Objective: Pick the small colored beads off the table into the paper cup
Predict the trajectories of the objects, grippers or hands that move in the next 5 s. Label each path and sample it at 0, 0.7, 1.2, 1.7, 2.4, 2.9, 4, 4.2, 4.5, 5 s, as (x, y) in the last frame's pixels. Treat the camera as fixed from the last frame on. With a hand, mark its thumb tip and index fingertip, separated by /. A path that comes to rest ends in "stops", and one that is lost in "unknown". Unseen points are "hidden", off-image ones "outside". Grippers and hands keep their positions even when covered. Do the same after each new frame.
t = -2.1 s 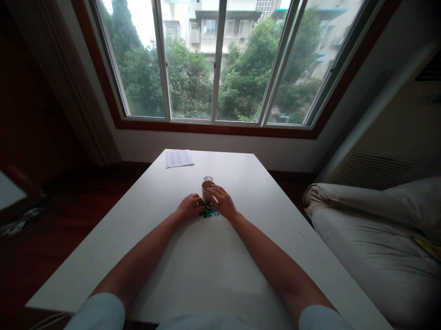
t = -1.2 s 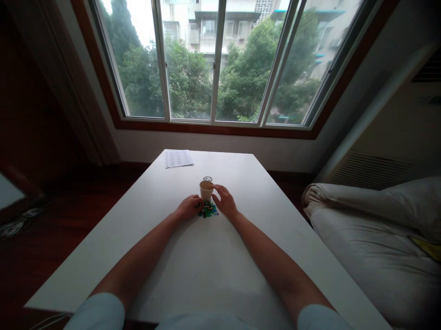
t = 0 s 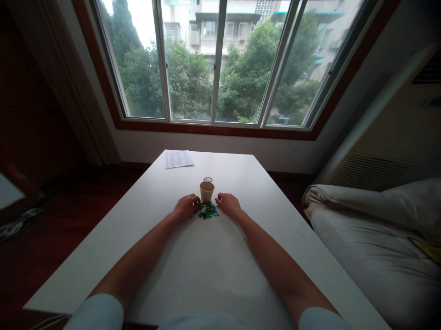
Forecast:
right hand: (217, 199)/(219, 202) (217, 208)/(214, 208) (218, 205)/(214, 205) (219, 203)/(217, 202) (215, 204)/(214, 203) (221, 188)/(218, 186) (229, 189)/(227, 188) (227, 189)/(225, 190) (223, 191)/(221, 192) (218, 193)/(215, 194)

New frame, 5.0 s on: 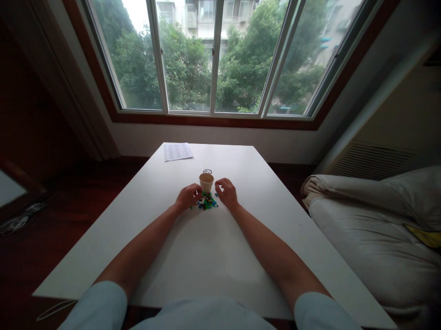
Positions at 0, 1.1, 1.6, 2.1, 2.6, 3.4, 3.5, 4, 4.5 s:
small green bead: (201, 192) (202, 186) (208, 179) hidden hidden hidden hidden hidden hidden
left hand: (200, 194)/(201, 194) (199, 189)/(201, 189) (199, 190)/(202, 190) (204, 201)/(205, 201) (203, 202)/(208, 202) (200, 192)/(202, 192) (199, 189)/(201, 189) stops
right hand: (217, 185)/(215, 186) (206, 194)/(201, 192) (210, 190)/(206, 182) (213, 187)/(210, 180) (213, 187)/(209, 182) (210, 190)/(206, 187) (209, 191)/(206, 189) (205, 195)/(201, 192) (206, 195)/(201, 192)

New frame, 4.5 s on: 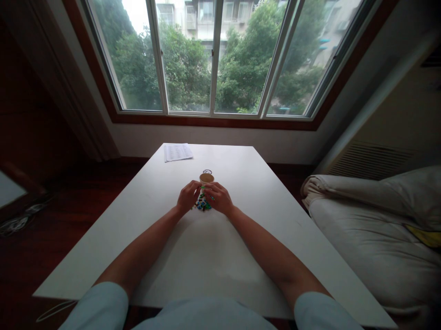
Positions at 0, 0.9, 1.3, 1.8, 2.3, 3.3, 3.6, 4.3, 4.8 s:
left hand: (200, 188)/(203, 188) (201, 196)/(204, 195) (205, 198)/(207, 195) (200, 197)/(202, 198) (198, 194)/(201, 196) (200, 188)/(202, 189) stops
right hand: (206, 195)/(201, 192) (209, 190)/(206, 180) (210, 189)/(207, 181) (210, 189)/(207, 183) (210, 189)/(207, 184) (205, 196)/(201, 192) (205, 195)/(201, 192) (205, 195)/(201, 191) (209, 191)/(205, 185)

